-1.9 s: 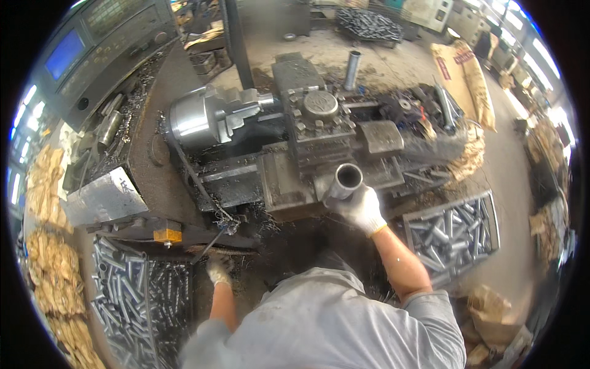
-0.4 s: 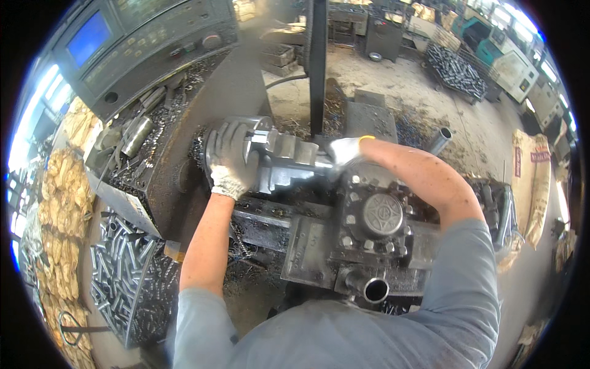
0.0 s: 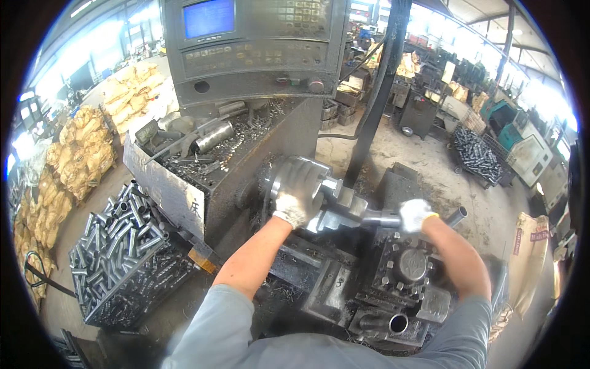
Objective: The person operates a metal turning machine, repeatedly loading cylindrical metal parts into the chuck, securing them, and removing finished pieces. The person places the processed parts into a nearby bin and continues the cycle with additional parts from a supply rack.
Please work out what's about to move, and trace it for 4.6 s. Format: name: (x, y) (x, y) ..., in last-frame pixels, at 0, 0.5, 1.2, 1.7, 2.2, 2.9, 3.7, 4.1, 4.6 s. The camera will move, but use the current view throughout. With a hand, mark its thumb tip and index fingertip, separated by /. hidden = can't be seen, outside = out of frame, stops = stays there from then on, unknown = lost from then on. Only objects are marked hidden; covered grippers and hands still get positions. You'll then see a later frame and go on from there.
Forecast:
steel tube: (385, 324) (385, 324) (385, 324) (385, 314) (288, 297) (387, 222) (361, 216) (361, 210) (363, 220)
steel tube: (380, 219) (324, 295) outside hidden hidden hidden hidden hidden hidden
split steel sleeve half: hidden hidden (285, 283) (314, 320) (285, 279) hidden hidden hidden hidden
split steel sleeve half: hidden hidden (322, 288) (328, 291) (333, 294) (396, 238) hidden hidden hidden
left hand: (319, 197)/(317, 170) (331, 284)/(337, 277) (299, 278)/(302, 274) (320, 303)/(332, 307) (296, 273)/(304, 280) (345, 278)/(345, 269) (199, 284)/(203, 284) (188, 265)/(194, 268) (231, 219)/(231, 200)
right hand: (401, 227)/(404, 216) (323, 307)/(321, 299) outside (364, 319)/(383, 305) (327, 305)/(338, 291) (384, 264)/(398, 216) (368, 235)/(370, 217) (366, 224)/(364, 206) (366, 310)/(362, 296)

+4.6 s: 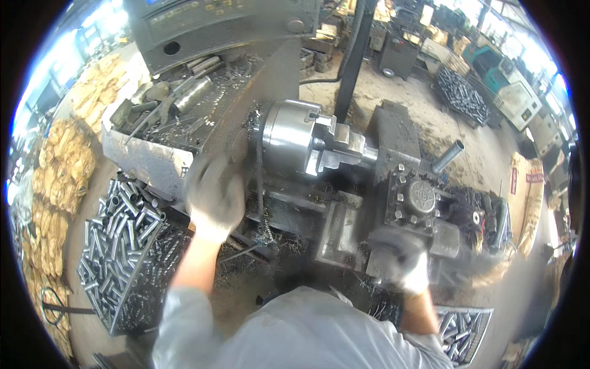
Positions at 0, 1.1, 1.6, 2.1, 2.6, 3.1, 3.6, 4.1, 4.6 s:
left hand: (226, 177)/(222, 156) outside outside outside outside outside outside outside unknown
right hand: (384, 249)/(377, 235) (241, 339)/(232, 332) outside outside unknown

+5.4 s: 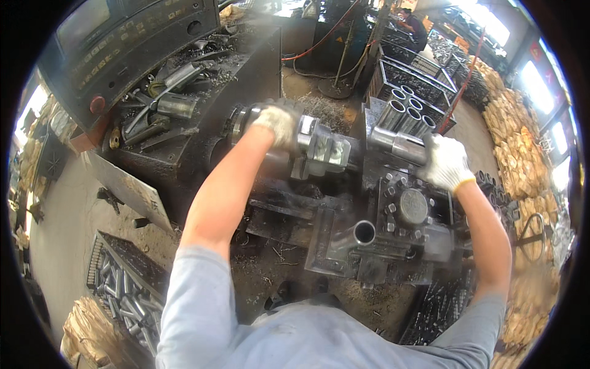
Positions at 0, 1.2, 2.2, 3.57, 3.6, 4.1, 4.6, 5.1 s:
steel tube: (401, 146) (394, 268) stops
steel tube: (353, 238) (350, 231) (315, 242) (346, 154) (347, 154) (353, 156) stops
left hand: (292, 146)/(294, 113) (351, 244)/(342, 211) (280, 223)/(305, 216) (171, 257)/(184, 260) (171, 255)/(183, 260) (163, 236)/(146, 231) (151, 90)/(135, 67) (294, 337)/(286, 331)
right hand: (421, 167)/(427, 147) (376, 275)/(384, 264) (299, 265)/(316, 248) (360, 173)/(358, 159) (353, 170)/(349, 154) (452, 198)/(452, 189) (432, 278)/(435, 268) (372, 274)/(376, 261)

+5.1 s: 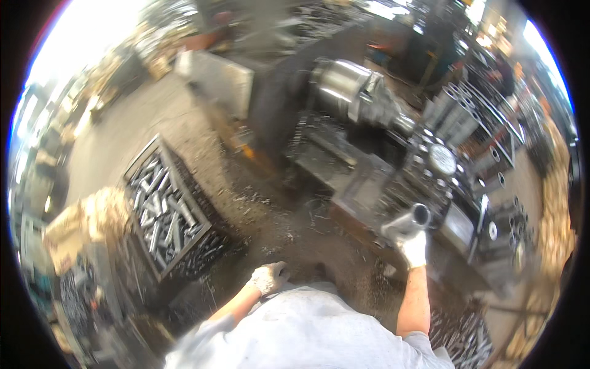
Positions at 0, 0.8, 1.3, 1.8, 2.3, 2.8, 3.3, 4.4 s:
steel tube: hidden outside outside outside outside outside outside (154, 271)
steel tube: (407, 223) (157, 360) outside outside stops
left hand: (289, 274)/(285, 268) outside outside outside unknown
right hand: (388, 232)/(396, 225) (176, 359)/(169, 349) (148, 361)/(146, 358) outside outside outside outside (170, 267)/(174, 260)

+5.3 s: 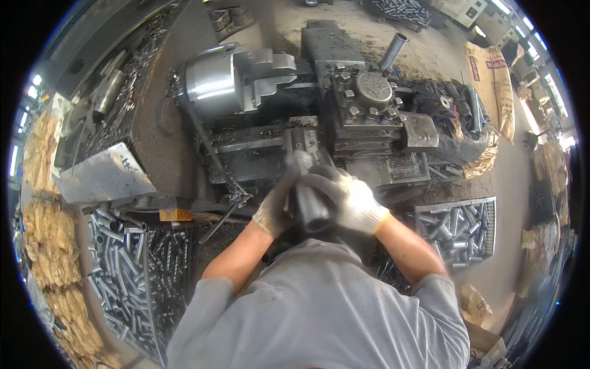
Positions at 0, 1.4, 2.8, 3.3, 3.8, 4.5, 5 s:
steel tube: (311, 196) (302, 74) (302, 65) hidden hidden hidden hidden
left hand: (289, 169)/(310, 174) (206, 225)/(207, 225) (160, 22)/(146, 2) (255, 298)/(251, 299) (437, 350)/(439, 341) (319, 355)/(319, 347) (194, 330)/(199, 327)
right hand: (326, 198)/(308, 181) (319, 89)/(311, 73) (342, 178)/(336, 166) (282, 246)/(270, 240) (271, 351)/(263, 349) (211, 336)/(206, 332) (150, 248)/(149, 243)

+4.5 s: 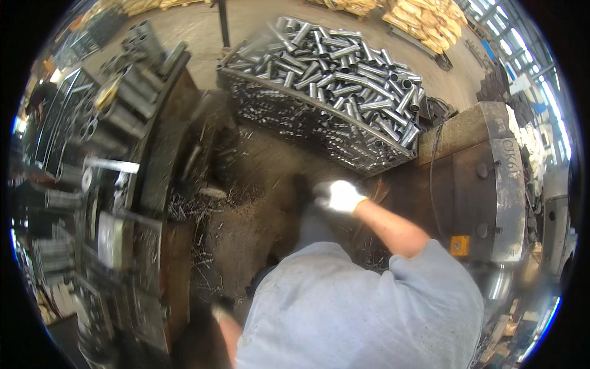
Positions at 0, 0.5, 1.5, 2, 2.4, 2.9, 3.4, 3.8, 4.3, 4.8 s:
steel tube: (83, 309) (83, 309) (83, 309) (83, 309) (83, 309) (83, 309) (85, 302) (86, 299) (88, 294) (64, 298)
steel tube: hidden hidden (242, 213) (201, 339) (124, 342) (119, 333) stops
steel tube: hidden (388, 138) (424, 133) (179, 196) (126, 308) stops
left hand: (211, 285)/(219, 284) (303, 159)/(299, 164) (253, 225)/(239, 230) (209, 325)/(208, 330) (138, 320)/(135, 323) (133, 309)/(121, 307) (125, 353)/(113, 359) (104, 339)/(88, 341) (93, 346)/(75, 347) (92, 343)/(78, 348)
right hand: (319, 202)/(316, 191) (376, 128)/(379, 128) (401, 120)/(403, 125) (183, 215)/(176, 209) (136, 320)/(121, 313) (125, 291)/(113, 287) (83, 297)/(88, 290) (64, 283)/(63, 277) (95, 291)/(98, 287) (66, 285)/(51, 276)

